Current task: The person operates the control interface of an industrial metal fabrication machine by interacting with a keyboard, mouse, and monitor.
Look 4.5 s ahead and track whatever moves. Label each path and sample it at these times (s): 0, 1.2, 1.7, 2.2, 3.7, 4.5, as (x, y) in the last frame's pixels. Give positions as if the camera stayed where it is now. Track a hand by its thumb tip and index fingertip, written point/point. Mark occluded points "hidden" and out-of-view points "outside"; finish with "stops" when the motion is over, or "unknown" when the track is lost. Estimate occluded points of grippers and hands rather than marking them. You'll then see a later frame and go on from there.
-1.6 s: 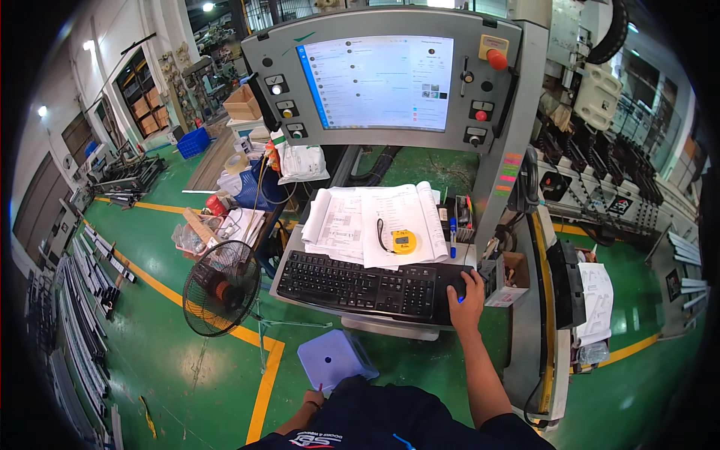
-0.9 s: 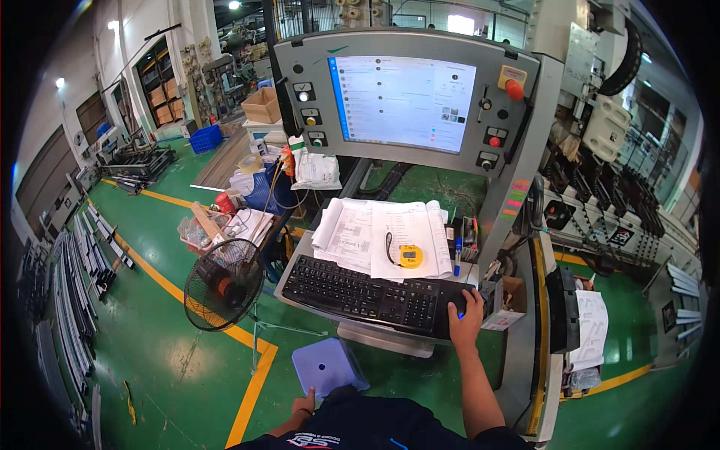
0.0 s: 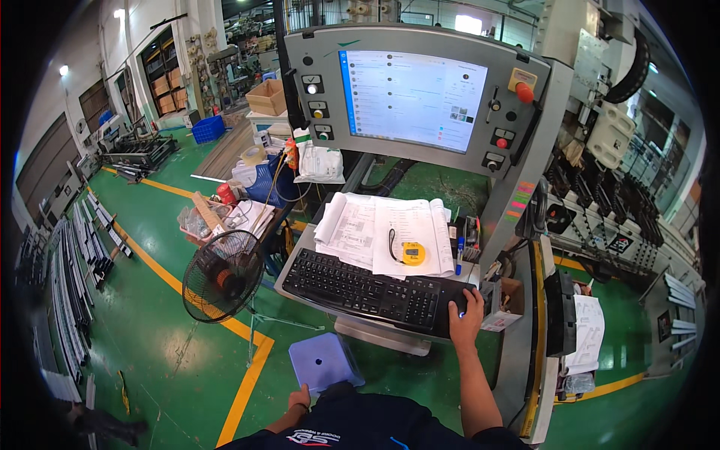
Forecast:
left hand: (306, 382)/(302, 393) (324, 399)/(317, 401) (322, 400)/(315, 402) (320, 398)/(314, 401) stops

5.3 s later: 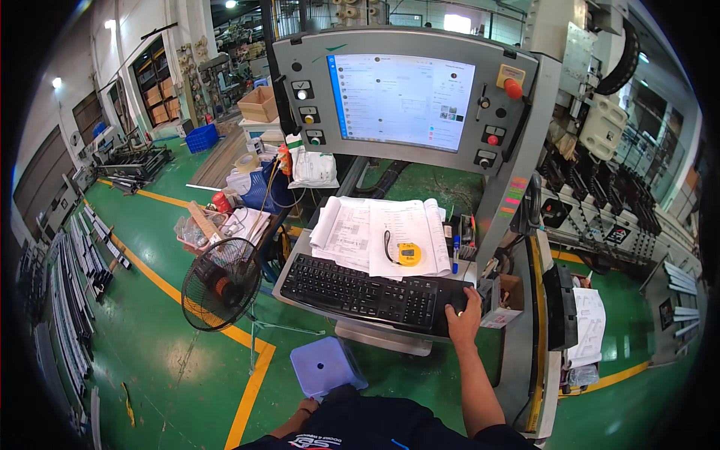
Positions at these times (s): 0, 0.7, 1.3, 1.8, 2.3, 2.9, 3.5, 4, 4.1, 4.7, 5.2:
red pen: hidden hidden hidden hidden hidden (312, 350) (291, 310) (298, 304) (297, 300) (296, 298) (295, 288)
left hand: (321, 401)/(316, 403) (321, 400)/(317, 404) (322, 400)/(319, 403) (320, 402)/(315, 403) (306, 380)/(307, 384) (324, 352)/(316, 354) (316, 315)/(315, 294) (318, 313)/(314, 286) (318, 308)/(310, 281) (316, 305)/(306, 282) (317, 291)/(304, 270)
right hand: (448, 307)/(466, 289) (448, 307)/(466, 290) (449, 307)/(465, 290) (449, 308)/(464, 292) (452, 310)/(462, 295) (455, 310)/(467, 294) (373, 315)/(383, 295) (331, 305)/(336, 288) (334, 301)/(341, 286) (334, 314)/(337, 302) (337, 318)/(341, 303)

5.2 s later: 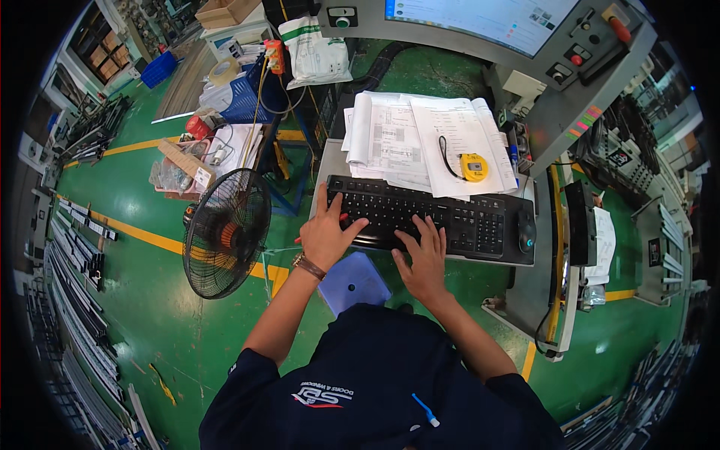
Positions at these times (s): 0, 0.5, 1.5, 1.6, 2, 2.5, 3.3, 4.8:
red pen: (333, 223) (356, 226) (331, 235) (331, 237) (347, 248) (345, 242) (334, 240) (336, 236)
left hand: (364, 222)/(340, 195) (385, 235)/(369, 202) (352, 233)/(329, 208) (353, 235)/(330, 210) (371, 250)/(356, 221) (375, 245)/(353, 215) (363, 238)/(340, 211) (363, 242)/(338, 213)
right hand: (396, 252)/(399, 233) (394, 255)/(397, 235) (395, 258)/(398, 238) (396, 257)/(399, 238) (398, 254)/(402, 234) (392, 246)/(396, 225) (390, 245)/(392, 230) (383, 235)/(384, 220)

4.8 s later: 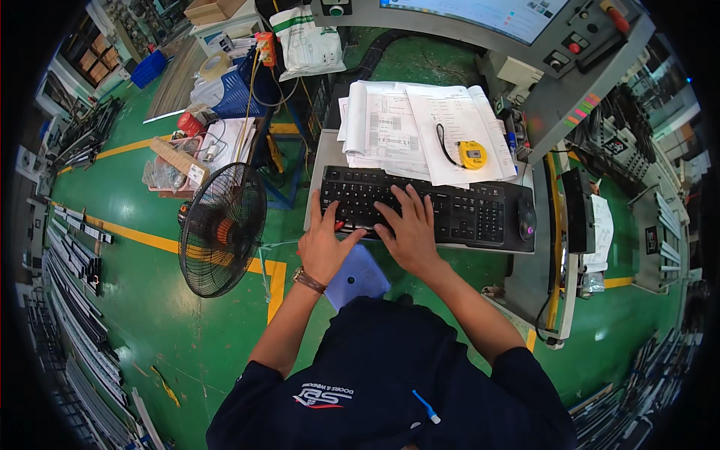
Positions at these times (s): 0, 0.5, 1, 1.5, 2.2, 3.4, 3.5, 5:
right hand: (382, 226)/(383, 210) (404, 217)/(412, 199) (430, 219)/(446, 198) stops

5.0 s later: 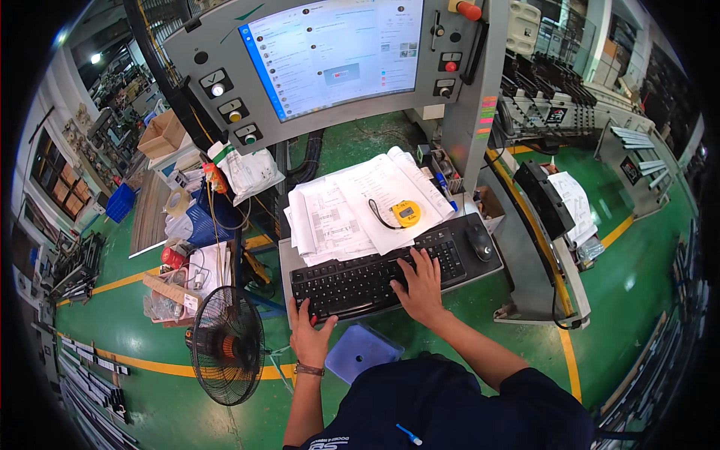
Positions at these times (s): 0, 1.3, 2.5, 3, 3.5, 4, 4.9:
right hand: (394, 284)/(401, 260) (394, 284)/(398, 262) (394, 282)/(399, 261) (399, 281)/(403, 260) (468, 251)/(477, 232) (472, 243)/(478, 225) (466, 249)/(471, 226)

